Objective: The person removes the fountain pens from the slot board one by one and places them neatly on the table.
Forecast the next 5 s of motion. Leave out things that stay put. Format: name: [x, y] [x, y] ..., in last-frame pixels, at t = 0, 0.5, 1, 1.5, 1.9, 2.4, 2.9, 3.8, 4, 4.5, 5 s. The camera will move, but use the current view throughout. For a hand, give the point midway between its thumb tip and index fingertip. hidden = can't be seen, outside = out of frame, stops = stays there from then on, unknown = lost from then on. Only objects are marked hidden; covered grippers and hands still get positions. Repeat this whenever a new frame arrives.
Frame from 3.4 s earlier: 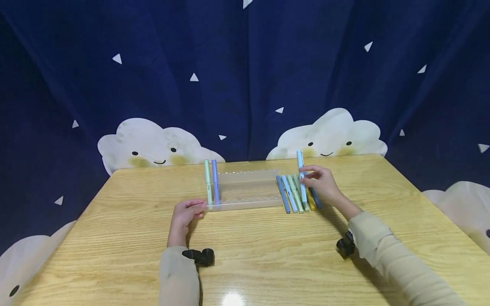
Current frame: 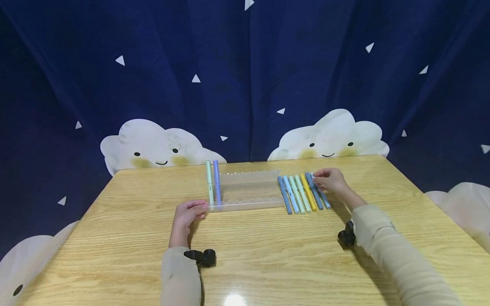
right hand: [316, 177] [300, 175] [287, 175] [272, 174] [259, 175] [243, 180] [232, 183] [216, 186] stops

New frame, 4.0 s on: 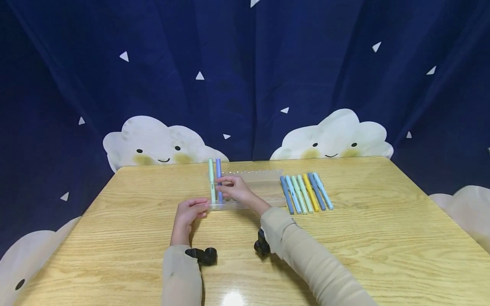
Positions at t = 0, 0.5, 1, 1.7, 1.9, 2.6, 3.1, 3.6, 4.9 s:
purple fountain pen: [219, 181] [220, 180] [220, 178] [226, 177] [229, 177] [243, 178] [254, 179] [264, 181] [308, 182]
right hand: [218, 184] [218, 184] [219, 182] [226, 180] [229, 180] [242, 180] [253, 179] [264, 180] [309, 178]

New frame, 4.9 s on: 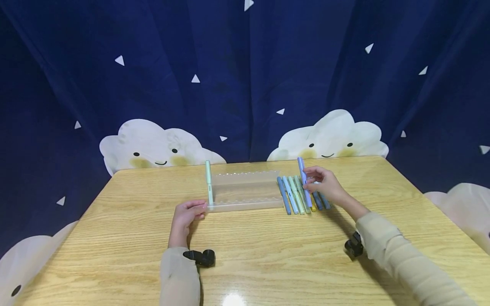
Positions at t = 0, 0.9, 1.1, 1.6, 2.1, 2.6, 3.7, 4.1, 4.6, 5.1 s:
purple fountain pen: [305, 182] [322, 176] [322, 176] [323, 182] [325, 187] stops
right hand: [305, 178] [322, 172] [323, 172] [324, 178] [325, 184] [325, 184] [318, 171] [306, 170] [293, 171] [276, 173]

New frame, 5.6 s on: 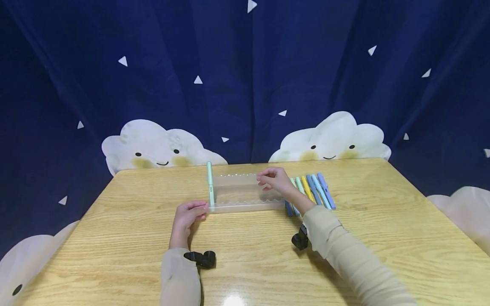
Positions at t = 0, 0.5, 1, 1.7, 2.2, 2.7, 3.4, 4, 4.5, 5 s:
mint green fountain pen: [211, 184] [211, 184] [211, 184] [211, 184] [210, 184] [211, 184] [211, 181] [218, 183] [231, 181] [245, 181]
right hand: [260, 177] [244, 182] [226, 186] [211, 190] [208, 190] [208, 189] [211, 185] [217, 184] [231, 182] [245, 181]

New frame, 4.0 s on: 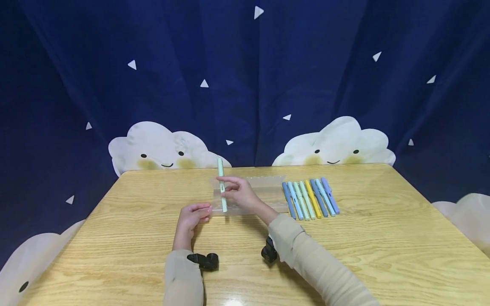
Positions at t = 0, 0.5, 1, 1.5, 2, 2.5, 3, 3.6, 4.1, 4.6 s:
mint green fountain pen: [222, 185] [235, 184] [249, 184] [262, 185] [277, 187] [297, 187] [315, 183] [330, 183] [335, 185] [337, 192]
right hand: [222, 186] [235, 184] [249, 184] [262, 184] [277, 185] [296, 185] [315, 181] [330, 179] [335, 181] [336, 187]

